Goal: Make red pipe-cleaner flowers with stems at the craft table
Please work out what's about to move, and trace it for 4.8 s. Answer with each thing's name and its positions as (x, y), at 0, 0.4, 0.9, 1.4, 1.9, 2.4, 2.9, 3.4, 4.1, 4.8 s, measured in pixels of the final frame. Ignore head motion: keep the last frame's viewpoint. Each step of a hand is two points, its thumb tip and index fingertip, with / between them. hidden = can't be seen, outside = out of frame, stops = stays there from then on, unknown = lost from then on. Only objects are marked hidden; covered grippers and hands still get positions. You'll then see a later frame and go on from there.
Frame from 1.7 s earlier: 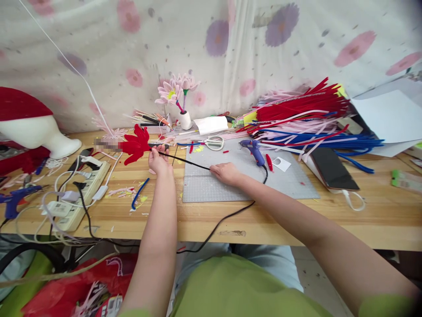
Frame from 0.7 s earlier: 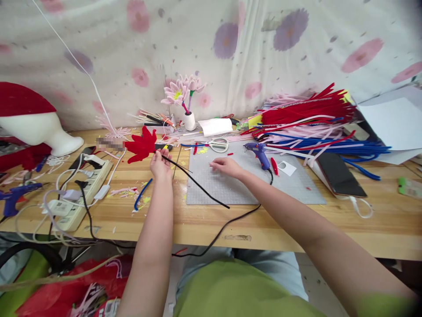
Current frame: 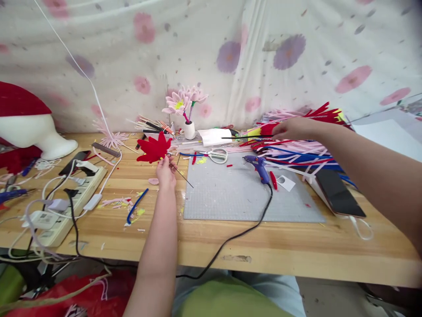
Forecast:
red pipe-cleaner flower: (154, 148) (172, 142) (176, 139) (180, 139) (183, 143) (176, 152) (177, 151) (176, 152) (169, 155) (169, 157)
pink pipe cleaner: hidden hidden hidden (240, 127) (210, 138) (222, 195) (204, 180) (203, 180) (201, 179) (214, 192)
left hand: (167, 156)/(169, 156) (183, 148)/(184, 150) (185, 146)/(186, 148) (191, 146)/(191, 148) (195, 153)/(196, 152) (188, 162)/(189, 161) (190, 162)/(190, 159) (189, 161)/(189, 160) (180, 162)/(184, 161) (178, 163)/(182, 162)
right hand: (274, 139)/(275, 139) (289, 141)/(289, 139) (263, 128)/(258, 124) (250, 124)/(248, 125) (211, 146)/(216, 149) (200, 175)/(202, 181) (196, 175)/(199, 183) (196, 177)/(196, 183) (198, 177)/(196, 185) (340, 177)/(335, 181)

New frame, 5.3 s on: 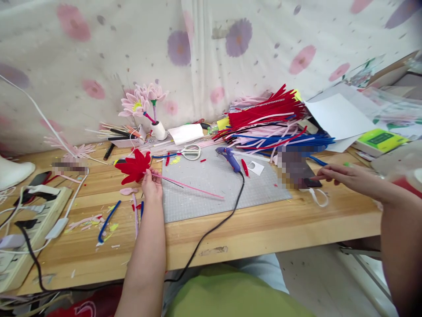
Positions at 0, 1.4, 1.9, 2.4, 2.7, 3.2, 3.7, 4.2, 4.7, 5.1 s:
red pipe-cleaner flower: (134, 166) (134, 166) (135, 165) (142, 162) (142, 160) (127, 160) (131, 158) (137, 155) (127, 156) (128, 160)
pink pipe cleaner: (189, 187) (190, 186) (190, 186) (194, 190) (199, 190) (190, 188) (192, 187) (198, 186) (193, 187) (193, 189)
orange pipe cleaner: hidden hidden hidden hidden hidden hidden hidden hidden (179, 142) (178, 201)
left hand: (147, 169)/(151, 168) (147, 170)/(151, 168) (149, 169)/(151, 168) (158, 165)/(159, 168) (167, 167)/(159, 165) (148, 164)/(145, 167) (159, 165)/(148, 164) (166, 165)/(152, 162) (151, 163)/(146, 161) (148, 164)/(147, 164)
right hand: (320, 169)/(319, 175) (293, 166)/(305, 148) (282, 169)/(306, 147) (271, 145)/(277, 140) (223, 138)/(224, 139) (224, 139)/(225, 141) (224, 140)/(224, 143) (213, 141)/(215, 141) (150, 142)/(147, 143) (144, 161)/(146, 160)

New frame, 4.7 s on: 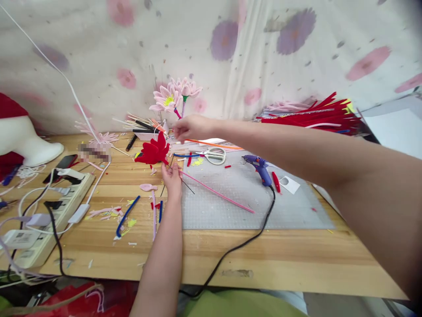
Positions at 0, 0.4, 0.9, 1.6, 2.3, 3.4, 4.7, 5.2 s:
red pipe-cleaner flower: (153, 151) (153, 155) (167, 151) (167, 151) (156, 154) (174, 151) (153, 157) (151, 156)
pink pipe cleaner: (216, 194) (215, 198) (223, 197) (223, 198) (216, 196) (203, 191) (225, 208) (251, 169)
orange pipe cleaner: (211, 144) (199, 207) (204, 207) (204, 207) (199, 201) (204, 209) (208, 180) (188, 205)
orange pipe cleaner: hidden hidden hidden hidden hidden (207, 208) (210, 178) (191, 206)
left hand: (176, 161)/(169, 158) (174, 162)/(170, 162) (185, 163)/(181, 162) (185, 163)/(181, 162) (177, 161)/(172, 161) (194, 170)/(186, 162) (174, 163)/(171, 163) (172, 164)/(169, 163)
right hand: (181, 140)/(177, 141) (169, 158)/(170, 158) unknown

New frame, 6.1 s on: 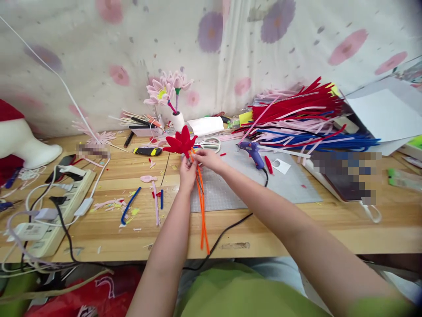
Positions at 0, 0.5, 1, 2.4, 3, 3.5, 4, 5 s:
red pipe-cleaner flower: (181, 142) (193, 141) (196, 141) (155, 148) (148, 155) (143, 158) (141, 161) (135, 170)
orange pipe cleaner: (202, 201) (203, 205) (202, 204) (195, 170) (192, 164) (196, 166) (194, 163) (185, 155)
orange pipe cleaner: (204, 203) (205, 205) (204, 204) (197, 169) (193, 164) (198, 167) (195, 163) (186, 151)
white-handled scissors: (208, 144) (208, 144) (208, 144) (208, 144) (208, 144) (204, 145) (208, 136) (207, 170)
left hand: (198, 158)/(194, 153) (200, 158)/(202, 154) (203, 159)/(205, 155) (175, 155)/(174, 151) (170, 156)/(169, 155) (166, 156)/(165, 155) (164, 157)/(162, 156) (156, 159)/(156, 158)
right hand: (190, 156)/(194, 159) (200, 157)/(201, 161) (200, 156)/(205, 160) (197, 173)/(200, 176) (211, 166)/(214, 171) (213, 145)/(211, 144) (211, 146)/(215, 141) (201, 165)/(205, 181)

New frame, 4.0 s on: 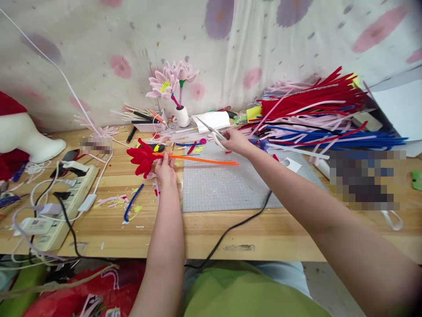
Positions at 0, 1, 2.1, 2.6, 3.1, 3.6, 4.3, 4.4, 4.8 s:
red pipe-cleaner flower: (143, 158) (138, 168) (175, 145) (180, 142) (185, 143) (180, 147) (169, 148) (163, 149) (133, 164)
orange pipe cleaner: (198, 160) (189, 152) (223, 194) (221, 194) (226, 192) (226, 191) (219, 186) (214, 182) (187, 159)
orange pipe cleaner: (199, 160) (190, 148) (226, 191) (228, 193) (228, 190) (228, 189) (222, 182) (213, 173) (187, 157)
white-handled scissors: (214, 133) (213, 171) (204, 150) (207, 149) (211, 150) (206, 153) (207, 159) (207, 160) (227, 132)
left hand: (167, 154)/(166, 153) (159, 155)/(159, 155) (197, 156)/(195, 153) (202, 160)/(198, 155) (199, 158)/(197, 157) (200, 158)/(196, 157) (192, 156)/(185, 157) (187, 155)/(181, 157) (160, 157)/(155, 161)
right hand: (217, 143)/(221, 137) (206, 164)/(210, 180) (198, 165)/(201, 158) (202, 161)/(205, 154) (206, 164)/(209, 156) (204, 167)/(207, 160) (204, 174)/(207, 168) (206, 176)/(208, 169) (213, 139)/(219, 137)

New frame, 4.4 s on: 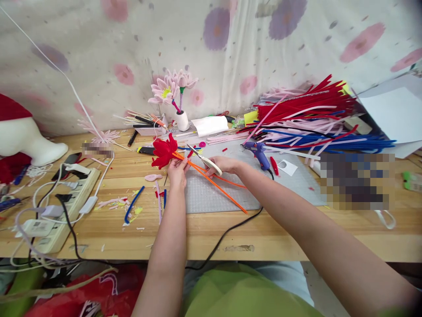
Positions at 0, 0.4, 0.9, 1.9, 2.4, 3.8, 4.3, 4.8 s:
red pipe-cleaner flower: (164, 151) (134, 166) (132, 174) (135, 172) (128, 177) (148, 155) (168, 147) (169, 147)
orange pipe cleaner: (213, 183) (187, 162) (180, 155) (179, 156) (174, 156) (181, 163) (191, 170) (194, 172)
orange pipe cleaner: (212, 174) (187, 159) (180, 154) (179, 153) (175, 155) (182, 160) (193, 167) (195, 170)
white-handled scissors: (206, 161) (225, 135) (203, 168) (201, 160) (206, 165) (216, 175) stops
left hand: (187, 158)/(181, 159) (161, 159)/(156, 164) (155, 161)/(153, 166) (160, 162)/(156, 166) (153, 164)/(149, 168) (172, 155)/(167, 157) (187, 158)/(181, 157) (190, 158)/(185, 158)
right hand: (206, 177)/(208, 170) (212, 142)/(218, 140) (197, 156)/(200, 177) (193, 155)/(202, 168) (198, 167)/(205, 173) (262, 108)/(256, 108) unknown

